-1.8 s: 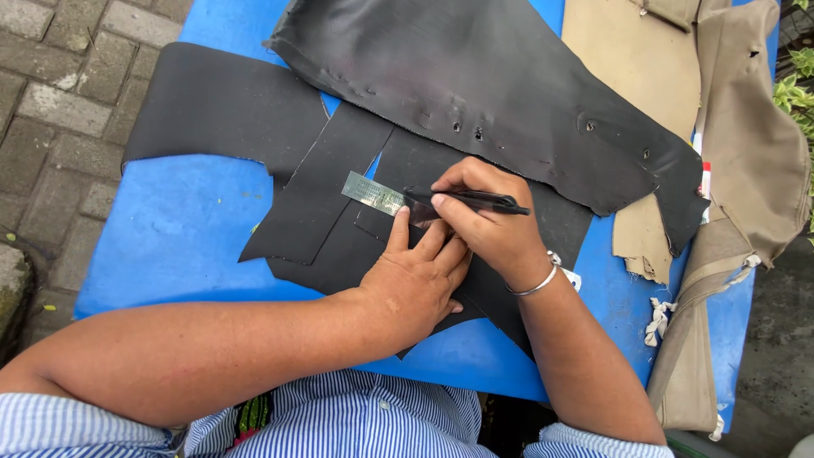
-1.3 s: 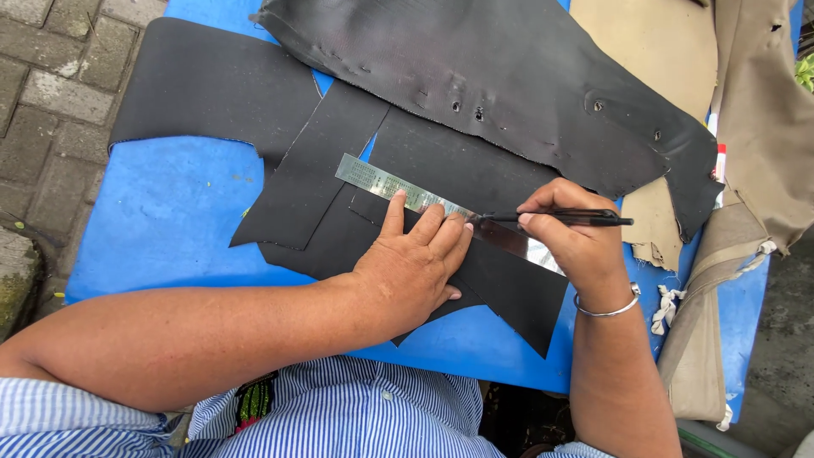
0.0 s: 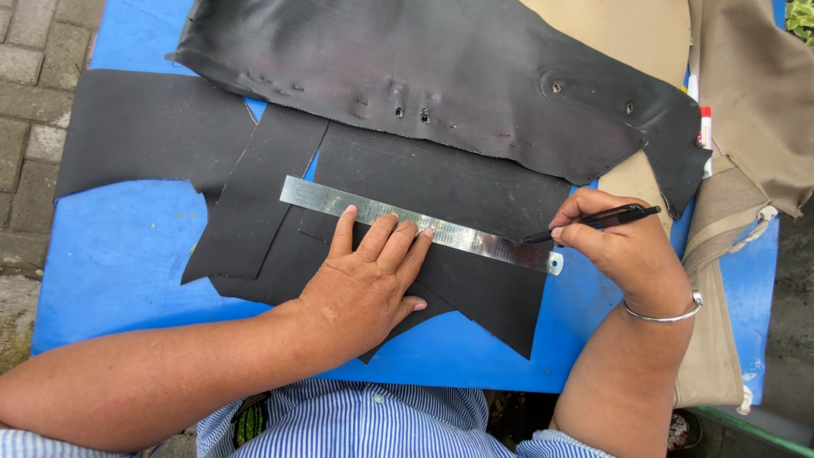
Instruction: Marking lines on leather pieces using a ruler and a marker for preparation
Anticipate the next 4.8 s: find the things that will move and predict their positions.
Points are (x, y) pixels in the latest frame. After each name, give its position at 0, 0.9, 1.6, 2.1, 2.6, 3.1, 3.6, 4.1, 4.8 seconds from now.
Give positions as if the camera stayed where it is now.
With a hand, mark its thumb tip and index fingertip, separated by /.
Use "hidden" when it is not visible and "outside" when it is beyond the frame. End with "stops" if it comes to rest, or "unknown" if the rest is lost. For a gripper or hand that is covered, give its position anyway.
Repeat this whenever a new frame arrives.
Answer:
black pen: (593, 223) (462, 196) (373, 175) (438, 181) (541, 209) (602, 213) (611, 214) (569, 209) (383, 158)
steel ruler: (421, 226) (413, 212) (411, 207) (404, 204) (423, 209) (426, 205) (427, 203) (431, 204) (425, 205)
left hand: (427, 305)/(428, 232) (434, 291)/(426, 212) (424, 290)/(417, 225) (425, 285)/(422, 215) (426, 287)/(426, 215) (430, 285)/(427, 214) (430, 285)/(427, 215) (443, 286)/(435, 212) (436, 287)/(429, 217)
right hand: (560, 232)/(554, 232) (426, 193)/(424, 186) (340, 173)/(339, 167) (407, 178)/(408, 178) (507, 209)/(506, 206) (578, 222)/(574, 223) (594, 225)/(587, 226) (525, 198)/(528, 187) (347, 163)/(345, 154)

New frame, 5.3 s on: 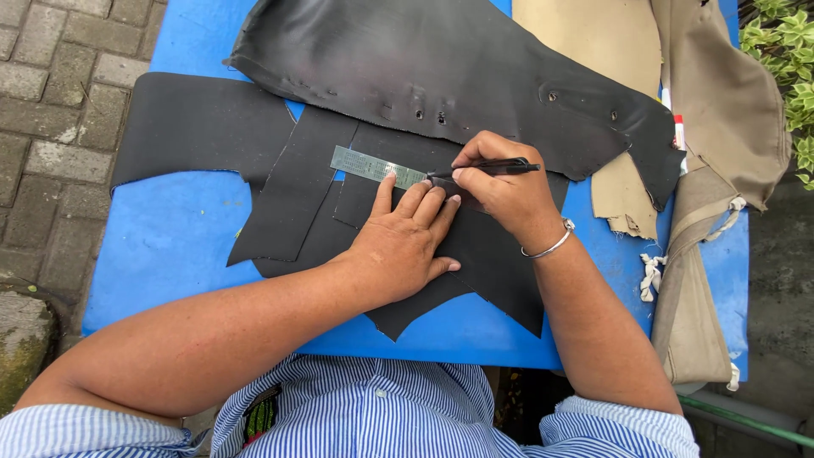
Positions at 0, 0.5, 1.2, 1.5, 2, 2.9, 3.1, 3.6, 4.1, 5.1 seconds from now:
black pen: (486, 169) (548, 188) (596, 191) (606, 192) (571, 179) (410, 143) (417, 148) (479, 166) (564, 195) (596, 195)
steel ruler: (444, 184) (457, 192) (455, 191) (454, 191) (456, 187) (458, 189) (459, 189) (451, 184) (454, 188) (462, 190)
right hand: (454, 173)/(457, 171) (518, 188)/(519, 184) (573, 199)/(573, 202) (591, 201)/(591, 204) (540, 172)/(541, 165) (381, 147)/(385, 143) (394, 153)/(402, 149) (461, 166)/(468, 170) (538, 194)/(537, 191) (573, 200)/(570, 200)

